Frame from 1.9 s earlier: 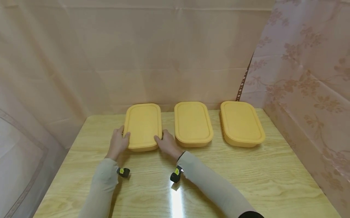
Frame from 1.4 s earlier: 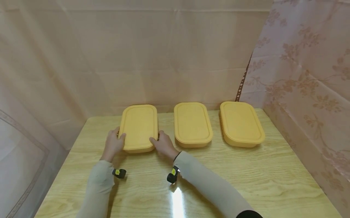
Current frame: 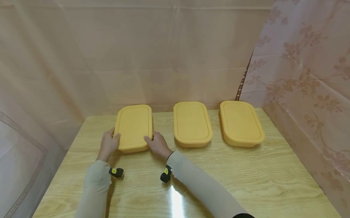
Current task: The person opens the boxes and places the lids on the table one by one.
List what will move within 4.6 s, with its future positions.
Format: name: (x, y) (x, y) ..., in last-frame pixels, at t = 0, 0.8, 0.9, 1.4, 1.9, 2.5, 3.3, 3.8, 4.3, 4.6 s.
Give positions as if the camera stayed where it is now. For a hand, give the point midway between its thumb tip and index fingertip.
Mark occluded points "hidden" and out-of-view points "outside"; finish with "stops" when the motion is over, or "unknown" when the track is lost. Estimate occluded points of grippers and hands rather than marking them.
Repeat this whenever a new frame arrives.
left hand: (117, 130) (117, 130) (116, 130) (117, 129) (121, 129) (134, 136) (138, 147) stops

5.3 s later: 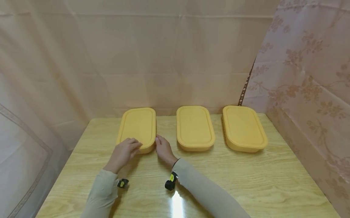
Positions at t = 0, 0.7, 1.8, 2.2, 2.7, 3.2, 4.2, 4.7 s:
yellow plastic lid: (137, 128) (137, 124) (135, 119) (133, 117) (131, 115) (127, 114) (114, 115) (112, 116)
left hand: (142, 147) (142, 141) (134, 133) (130, 131) (127, 129) (120, 128) (106, 125) (101, 125)

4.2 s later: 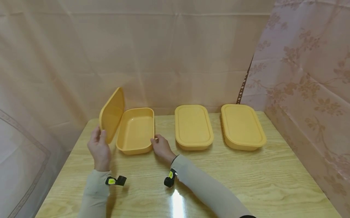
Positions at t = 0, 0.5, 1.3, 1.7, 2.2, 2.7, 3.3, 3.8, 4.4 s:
yellow plastic lid: (112, 115) (109, 116) (106, 119) (107, 122) (107, 124) (107, 124) (108, 124) (109, 124) (105, 126)
left hand: (104, 126) (99, 126) (92, 128) (93, 130) (95, 131) (97, 134) (95, 136) (95, 137) (91, 140)

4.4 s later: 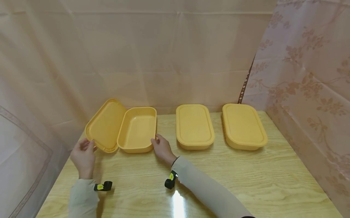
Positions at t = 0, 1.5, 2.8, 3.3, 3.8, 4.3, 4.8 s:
yellow plastic lid: (106, 125) (103, 128) (102, 132) (103, 133) (103, 134) (101, 135) (101, 137)
left hand: (92, 139) (88, 144) (88, 150) (87, 151) (87, 152) (86, 154) (85, 156)

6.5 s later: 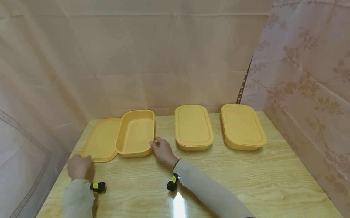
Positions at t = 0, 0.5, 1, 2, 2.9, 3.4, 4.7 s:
left hand: (84, 158) (90, 148) (99, 140) (116, 130) (129, 128) (136, 127) (165, 126)
right hand: (153, 140) (153, 137) (155, 130) (157, 126) (165, 122) (171, 122) (186, 126)

